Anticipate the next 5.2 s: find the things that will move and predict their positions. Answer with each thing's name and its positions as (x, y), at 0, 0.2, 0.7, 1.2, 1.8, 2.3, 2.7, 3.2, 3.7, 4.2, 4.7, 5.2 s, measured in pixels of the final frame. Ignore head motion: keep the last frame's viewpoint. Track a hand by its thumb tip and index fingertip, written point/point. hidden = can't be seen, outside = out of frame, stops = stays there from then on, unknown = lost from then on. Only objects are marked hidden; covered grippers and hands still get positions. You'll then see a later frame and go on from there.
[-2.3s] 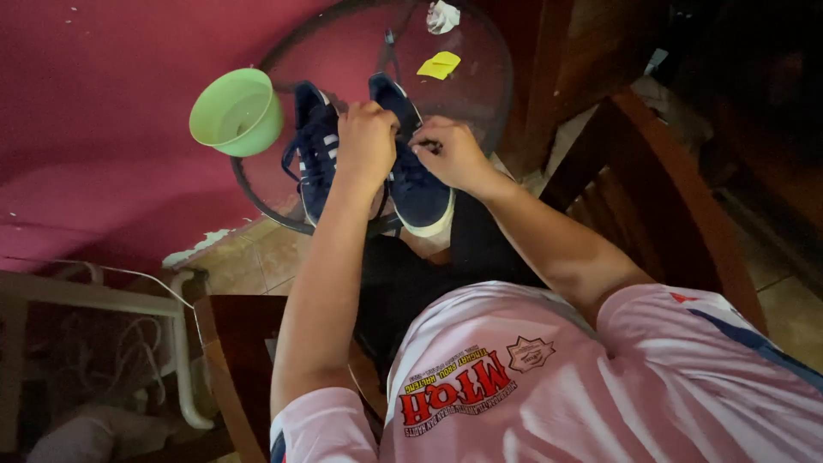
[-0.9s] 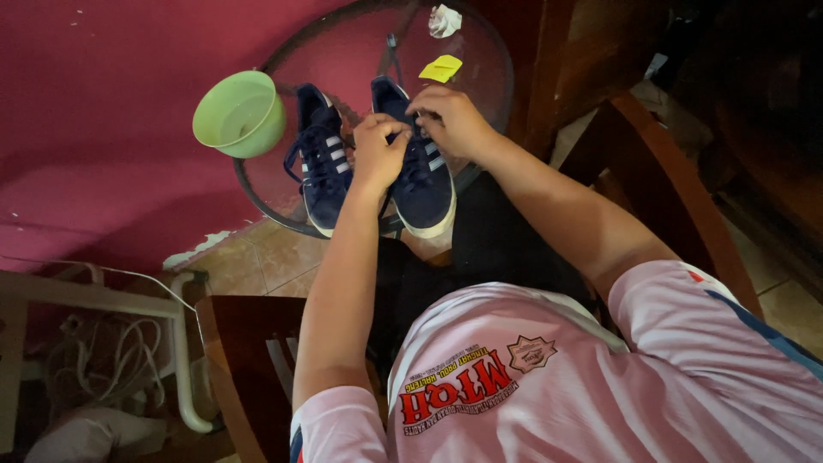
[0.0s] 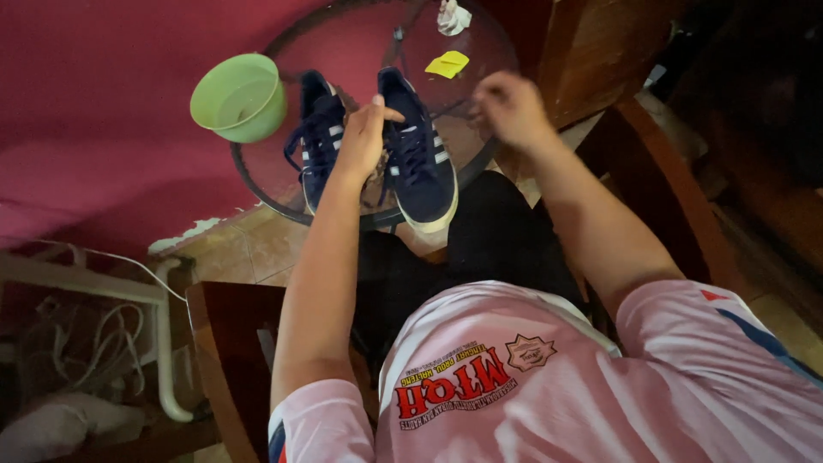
left hand: (377, 95)/(406, 120) (366, 95)/(401, 125) (377, 104)/(395, 111) (390, 139)/(388, 130) (385, 137)/(389, 135) (405, 131)/(412, 128) (409, 127)/(415, 129) (406, 121)/(413, 136) (384, 140)/(384, 132) (374, 139)/(376, 141) (271, 158)/(277, 152) (210, 196)/(217, 189)
right hand: (479, 93)/(473, 96) (562, 48)/(557, 48) (657, 31)/(668, 30) (426, 131)/(422, 125) (433, 117)/(430, 123) (436, 126)/(418, 118) (427, 126)/(424, 121) (433, 122)/(433, 127) (422, 115)/(415, 108) (413, 118)/(408, 121) (529, 93)/(507, 89) outside

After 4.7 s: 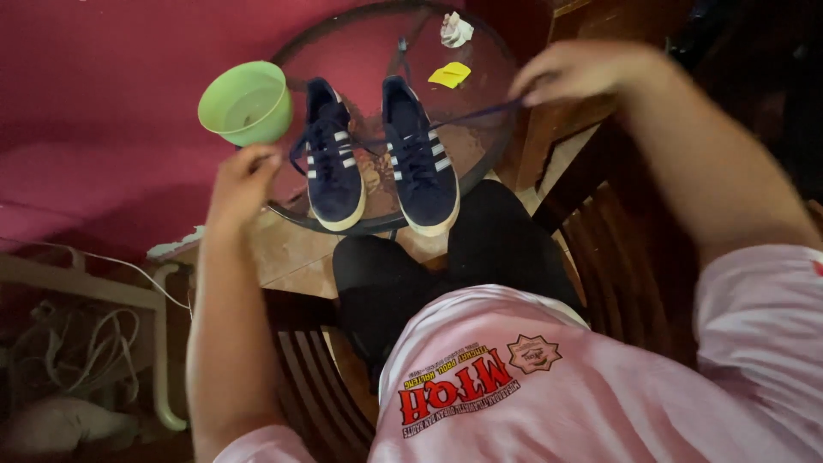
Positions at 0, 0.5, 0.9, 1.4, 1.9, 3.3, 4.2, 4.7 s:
navy shoelace: (415, 148) (414, 145) (414, 152) (407, 136) stops
left hand: (277, 160)/(283, 154) (215, 197)/(222, 190) (362, 132)/(359, 132) (402, 129)/(394, 144) (397, 133)/(390, 129) stops
right hand: (531, 100)/(510, 97) (727, 4)/outside (479, 87)/(479, 94) (395, 109)/(393, 113) (401, 124)/(395, 122) stops

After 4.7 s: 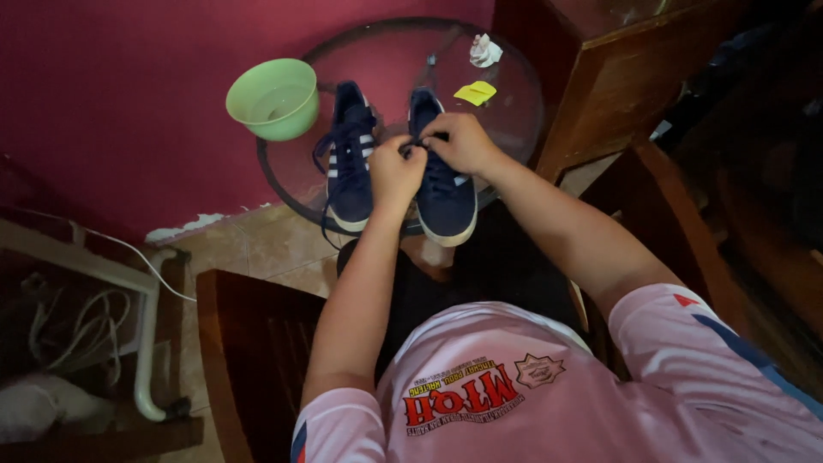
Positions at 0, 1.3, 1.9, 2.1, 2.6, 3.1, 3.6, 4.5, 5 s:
left hand: (418, 146)/(414, 138) (410, 132)/(412, 132) (218, 159)/(225, 163) (225, 181)/(223, 186) (414, 140)/(416, 130) (406, 136)/(413, 143) (414, 135)/(407, 142) (324, 139)/(320, 128) (354, 175)/(356, 174)
right hand: (425, 140)/(418, 136) (424, 131)/(419, 125) (439, 112)/(440, 129) (430, 125)/(421, 132) (436, 149)/(434, 138) (433, 129)/(440, 140) (424, 140)/(424, 147) (438, 147)/(435, 133) (437, 144)/(432, 137)

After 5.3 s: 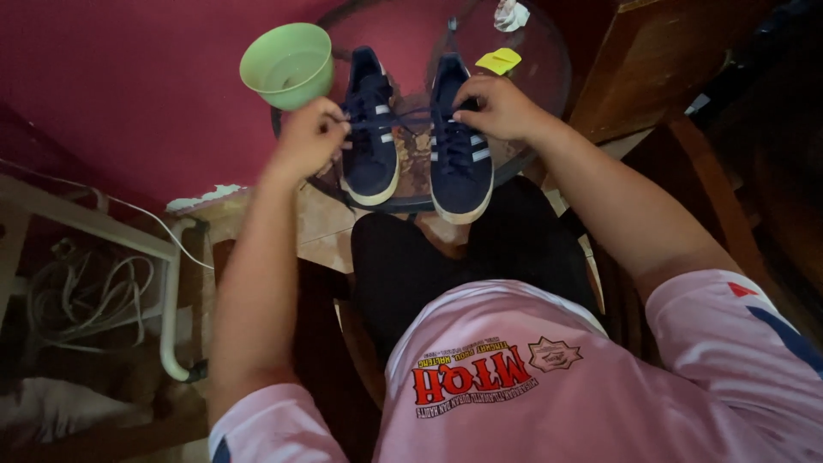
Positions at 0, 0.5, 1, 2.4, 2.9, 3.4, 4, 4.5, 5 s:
left hand: (344, 125)/(343, 126) (339, 205)/(351, 179) (324, 205)/(350, 173) (437, 207)/(445, 188) (455, 133)/(458, 130) (445, 93)/(450, 97) (458, 101)/(462, 101) (453, 103)/(457, 106) (454, 102)/(457, 109)
right hand: (454, 116)/(453, 109) (410, 191)/(406, 191) (484, 151)/(428, 165) (442, 198)/(431, 201) (466, 123)/(458, 124) (471, 103)/(459, 101) (474, 102)/(463, 97) stops

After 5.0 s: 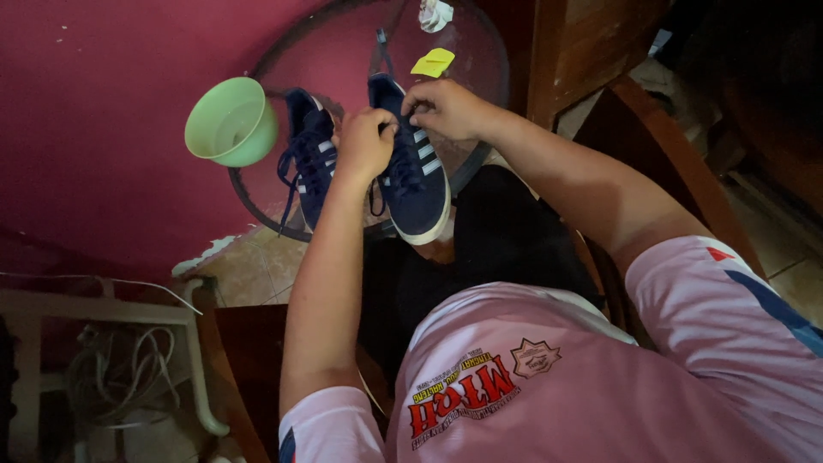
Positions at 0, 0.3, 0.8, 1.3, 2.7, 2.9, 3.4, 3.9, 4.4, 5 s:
left hand: (393, 126)/(399, 132) (393, 127)/(399, 130) (395, 126)/(400, 130) (392, 129)/(398, 131) (397, 124)/(402, 130) (400, 123)/(406, 123) (402, 123)/(404, 114) (407, 149)/(394, 106) (358, 111)/(388, 113) (373, 144)/(371, 129)
right hand: (411, 121)/(402, 115) (410, 121)/(401, 116) (410, 121)/(400, 115) (411, 122)/(400, 116) (411, 119)/(401, 116) (410, 117)/(400, 115) (413, 125)/(408, 114) (448, 106)/(447, 110) (660, 6)/(661, 7) (526, 76)/(519, 69)

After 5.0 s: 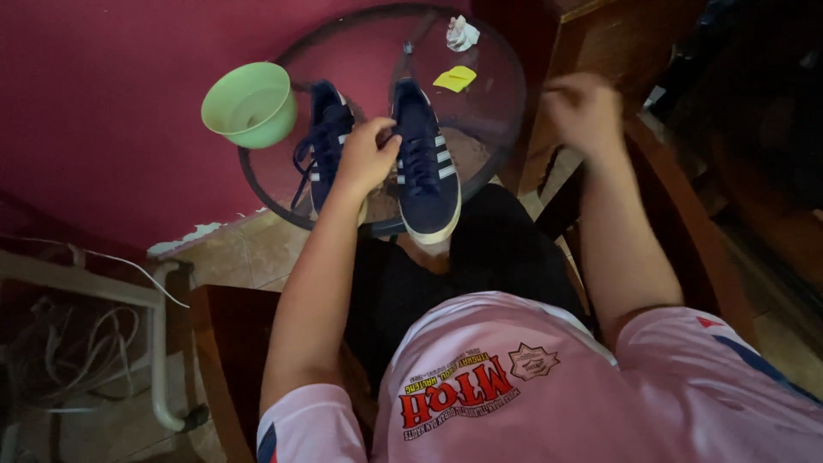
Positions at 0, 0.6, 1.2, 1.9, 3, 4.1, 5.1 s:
navy shoelace: (420, 152) (418, 152) (419, 147) (418, 151) (426, 133) (416, 127) (413, 138)
left hand: (398, 136)/(397, 123) (390, 129)/(390, 130) (292, 162)/(297, 160) (355, 172)/(365, 175) (426, 126)/(423, 104) (389, 119)/(401, 117) (283, 146)/(267, 168)
right hand: (551, 93)/(545, 86) (437, 131)/(432, 127) (535, 100)/(516, 98) (545, 118)/(539, 110) (483, 49)/(465, 51) (421, 101)/(415, 98) (446, 106)/(441, 104)

